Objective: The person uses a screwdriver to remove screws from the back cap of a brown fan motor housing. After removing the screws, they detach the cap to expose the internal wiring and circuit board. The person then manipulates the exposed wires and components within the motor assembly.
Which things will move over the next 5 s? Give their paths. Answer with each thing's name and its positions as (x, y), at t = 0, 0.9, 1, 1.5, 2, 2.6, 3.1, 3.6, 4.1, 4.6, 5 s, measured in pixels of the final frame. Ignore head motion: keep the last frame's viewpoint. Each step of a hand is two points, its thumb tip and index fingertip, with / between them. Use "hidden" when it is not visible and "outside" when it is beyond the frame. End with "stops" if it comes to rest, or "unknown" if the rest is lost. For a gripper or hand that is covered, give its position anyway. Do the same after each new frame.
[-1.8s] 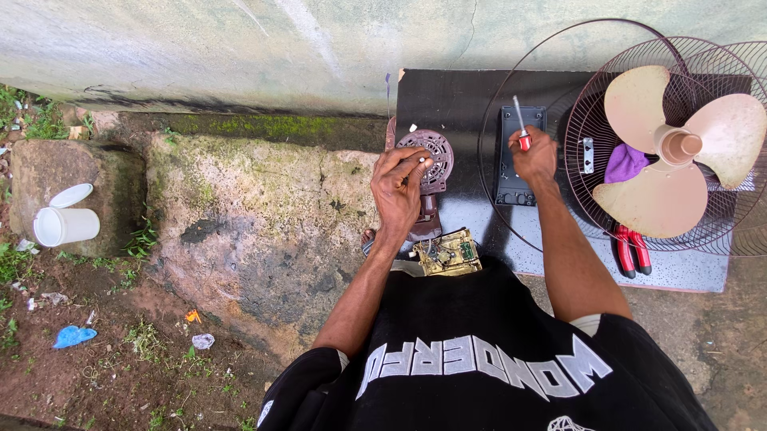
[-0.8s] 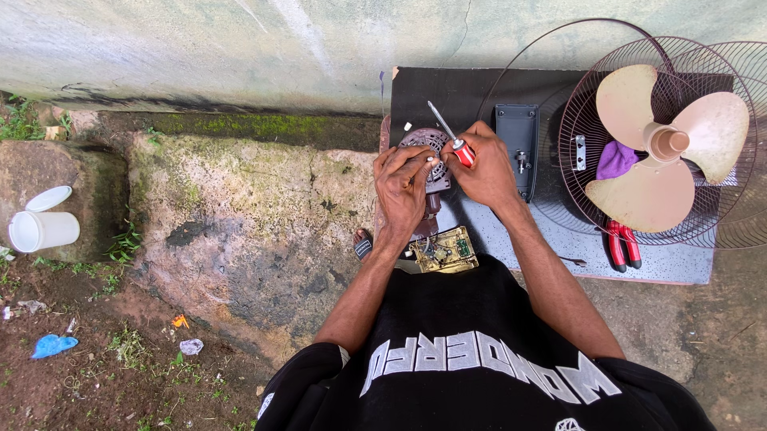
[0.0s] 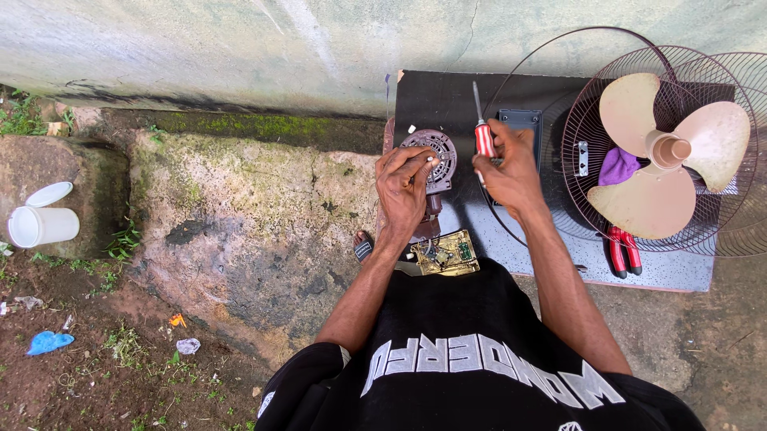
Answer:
screwdriver with stars-and-stripes handle: (483, 133) (470, 142) (471, 143) (467, 144) (465, 144) (465, 126) (479, 131) (466, 133) (483, 124) (487, 117) (518, 114)
brown fan motor housing: (427, 160) (425, 158) (425, 158) (425, 159) (424, 159) (432, 149) (442, 148) (442, 151) (453, 148) (453, 145) (448, 138)
left hand: (434, 162)/(434, 156) (430, 157)/(432, 152) (431, 157)/(432, 153) (433, 158)/(433, 152) (432, 158)/(431, 151) (440, 144)/(438, 135) (452, 144)/(448, 136) (452, 144)/(455, 139) (463, 136)/(459, 130) (464, 130)/(453, 131) (457, 118)/(449, 120)
right hand: (475, 156)/(486, 121) (473, 137)/(483, 116) (475, 136)/(486, 118) (455, 149)/(465, 133) (457, 146)/(467, 130) (453, 136)/(465, 105) (469, 132)/(476, 85) (457, 128)/(471, 106) (488, 118)/(484, 100) (494, 113)/(487, 96) (543, 102)/(549, 95)

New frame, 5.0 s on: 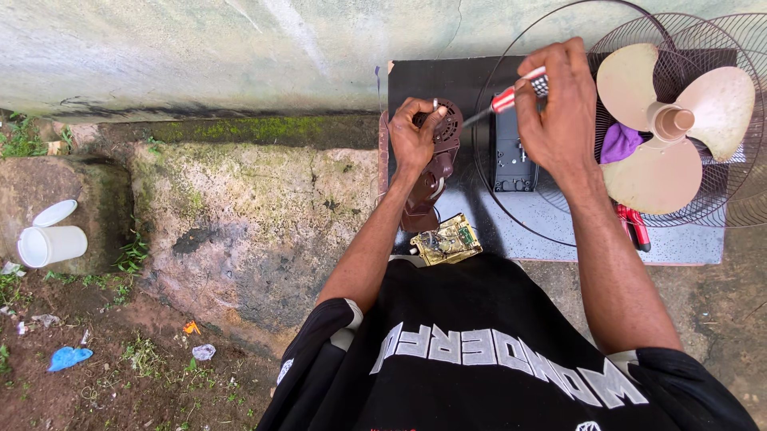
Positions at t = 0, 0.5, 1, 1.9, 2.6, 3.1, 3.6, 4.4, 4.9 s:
screwdriver with stars-and-stripes handle: (503, 101) (464, 154) (469, 147) (481, 131) (471, 137) (457, 140) (452, 146) (465, 150) (473, 169)
brown fan motor housing: (436, 129) (436, 130) (444, 130) (413, 147) (421, 149) (421, 150) (423, 151) (420, 150) (416, 151)
left hand: (444, 109)/(436, 111) (445, 117)/(436, 118) (462, 138)/(443, 111) (379, 130)/(410, 126) (388, 125)/(418, 125) (387, 129)/(417, 128) (388, 131)/(417, 128) (385, 131)/(405, 125) (380, 134)/(401, 126)
right hand: (528, 87)/(532, 79) (436, 165)/(461, 132) (438, 156)/(470, 120) (497, 97)/(515, 85) (485, 129)/(499, 118) (462, 156)/(468, 130) (451, 160)/(458, 135) (471, 167)/(485, 136) (485, 174)/(495, 162)

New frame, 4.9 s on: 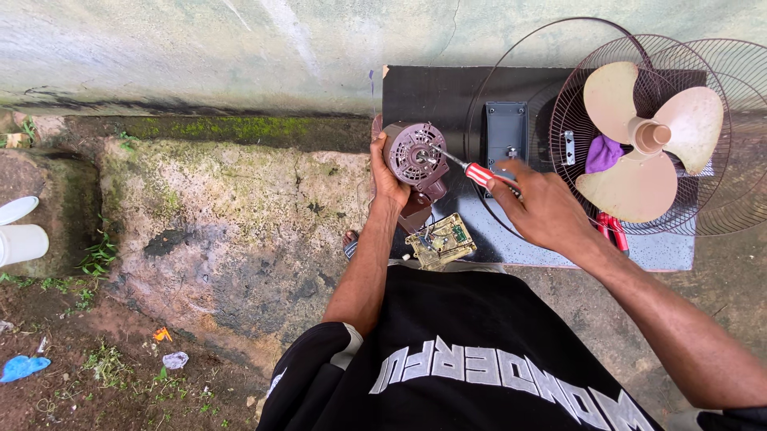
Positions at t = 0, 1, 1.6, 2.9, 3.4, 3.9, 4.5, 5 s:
screwdriver with stars-and-stripes handle: (478, 175) (496, 174) (492, 184) (500, 192) (501, 191) (526, 175) (530, 168) (506, 165)
brown fan motor housing: (415, 154) (431, 155) (427, 154) (440, 150) (434, 151) (419, 153) stops
left hand: (379, 136)/(400, 128) (399, 135)/(408, 131) (398, 134)/(404, 131) (417, 129)/(413, 129) (410, 128)/(411, 130) (388, 129)/(413, 130) stops
right hand: (491, 180)/(499, 168) (499, 188)/(495, 169) (496, 196)/(482, 167) (498, 201)/(484, 168) (508, 183)/(485, 171) (522, 172)/(519, 164) (515, 172)/(514, 169) (503, 174)/(503, 165)

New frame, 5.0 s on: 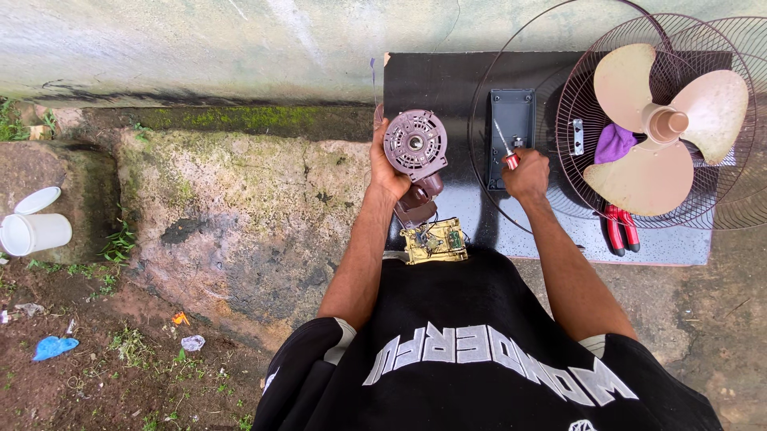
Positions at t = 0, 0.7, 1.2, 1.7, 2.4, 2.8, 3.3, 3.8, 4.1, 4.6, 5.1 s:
screwdriver with stars-and-stripes handle: (511, 158) (517, 145) (517, 137) (507, 132) (504, 128) (517, 115) (438, 130) (441, 131) (444, 122) (463, 135) (455, 143)
brown fan motor housing: (415, 144) (412, 147) (410, 148) (413, 152) (409, 153) (412, 155) (421, 156) (425, 159) (425, 158) stops
left hand: (382, 122)/(410, 120) (378, 126)/(409, 124) (375, 127)/(407, 126) (379, 127)/(409, 128) (378, 129)/(407, 130) (382, 129)/(410, 130) (391, 127)/(419, 130) stops
right hand: (508, 167)/(507, 158) (508, 151)/(523, 133) (507, 140)/(508, 134) (501, 136)/(508, 130) (499, 135)/(509, 128) (497, 121)/(498, 116) (417, 139)/(420, 129) (424, 139)/(434, 125) (434, 132)/(443, 111) (470, 146)/(465, 123) (459, 154)/(455, 134)

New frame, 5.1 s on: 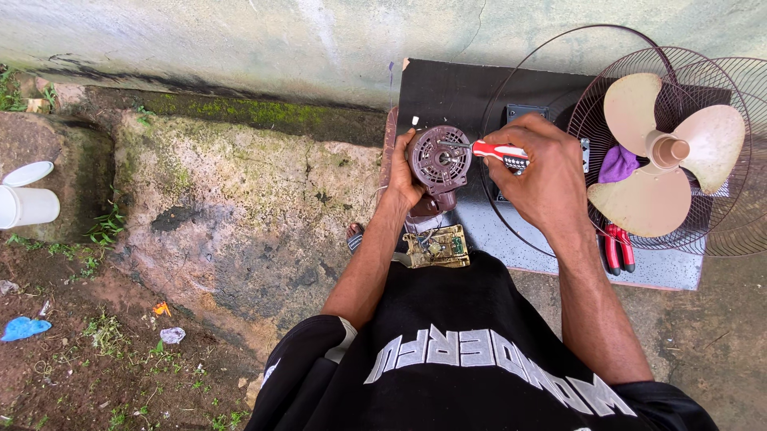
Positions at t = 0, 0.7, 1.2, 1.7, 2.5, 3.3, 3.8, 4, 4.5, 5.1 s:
screwdriver with stars-and-stripes handle: (485, 150) (472, 141) (485, 136) (482, 138) (489, 168) (513, 172) (515, 189) (517, 193) (480, 169) (491, 152)
brown fan motor housing: (440, 158) (443, 159) (442, 157) (442, 156) (446, 156) (452, 152) (458, 158) (460, 162) (452, 157) (461, 144)
left hand: (407, 132)/(440, 136) (414, 131)/(444, 136) (411, 132)/(439, 134) (412, 130)/(438, 134) (416, 129)/(427, 133) (431, 128)/(426, 133) (447, 131)/(429, 134) (447, 134)/(428, 140) (428, 123)/(451, 132) (425, 113)/(445, 123)
right hand: (488, 161)/(487, 140) (475, 151)/(483, 131) (496, 145)/(509, 119) (491, 145)/(503, 113) (494, 189)/(522, 174) (517, 183)/(514, 169) (515, 186)/(507, 180) (511, 213)/(518, 184) (462, 165)/(477, 161) (468, 145)/(483, 150)

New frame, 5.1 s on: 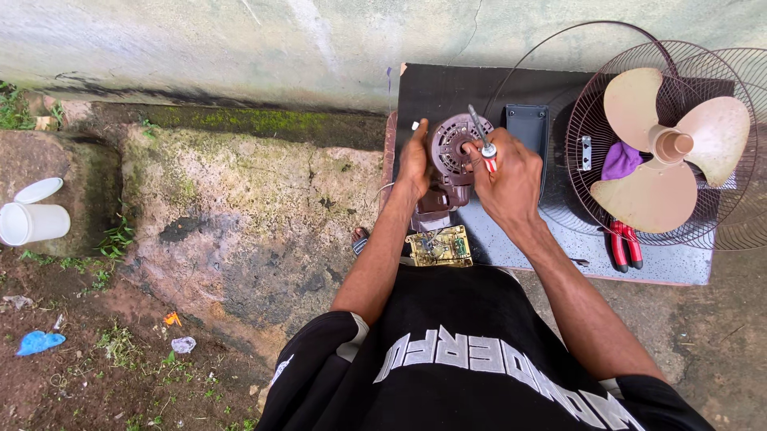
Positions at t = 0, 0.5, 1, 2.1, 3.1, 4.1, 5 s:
screwdriver with stars-and-stripes handle: (489, 153) (496, 145) (486, 145) (493, 143) (522, 164) (520, 158) (483, 132)
brown fan motor housing: (460, 147) (462, 145) (465, 147) (451, 150) (447, 144) (440, 145) (449, 149)
left hand: (424, 119)/(445, 127) (477, 165)/(457, 107) (472, 162)/(447, 105) (455, 143)/(452, 140) (448, 143)/(444, 140) (440, 144)/(437, 145) (452, 145)/(452, 133)
right hand: (466, 148)/(481, 152) (467, 141)/(486, 143) (465, 147)/(481, 144) (471, 146)/(476, 138) (514, 171)/(511, 161) (517, 167)/(514, 158) (462, 133)/(462, 132)

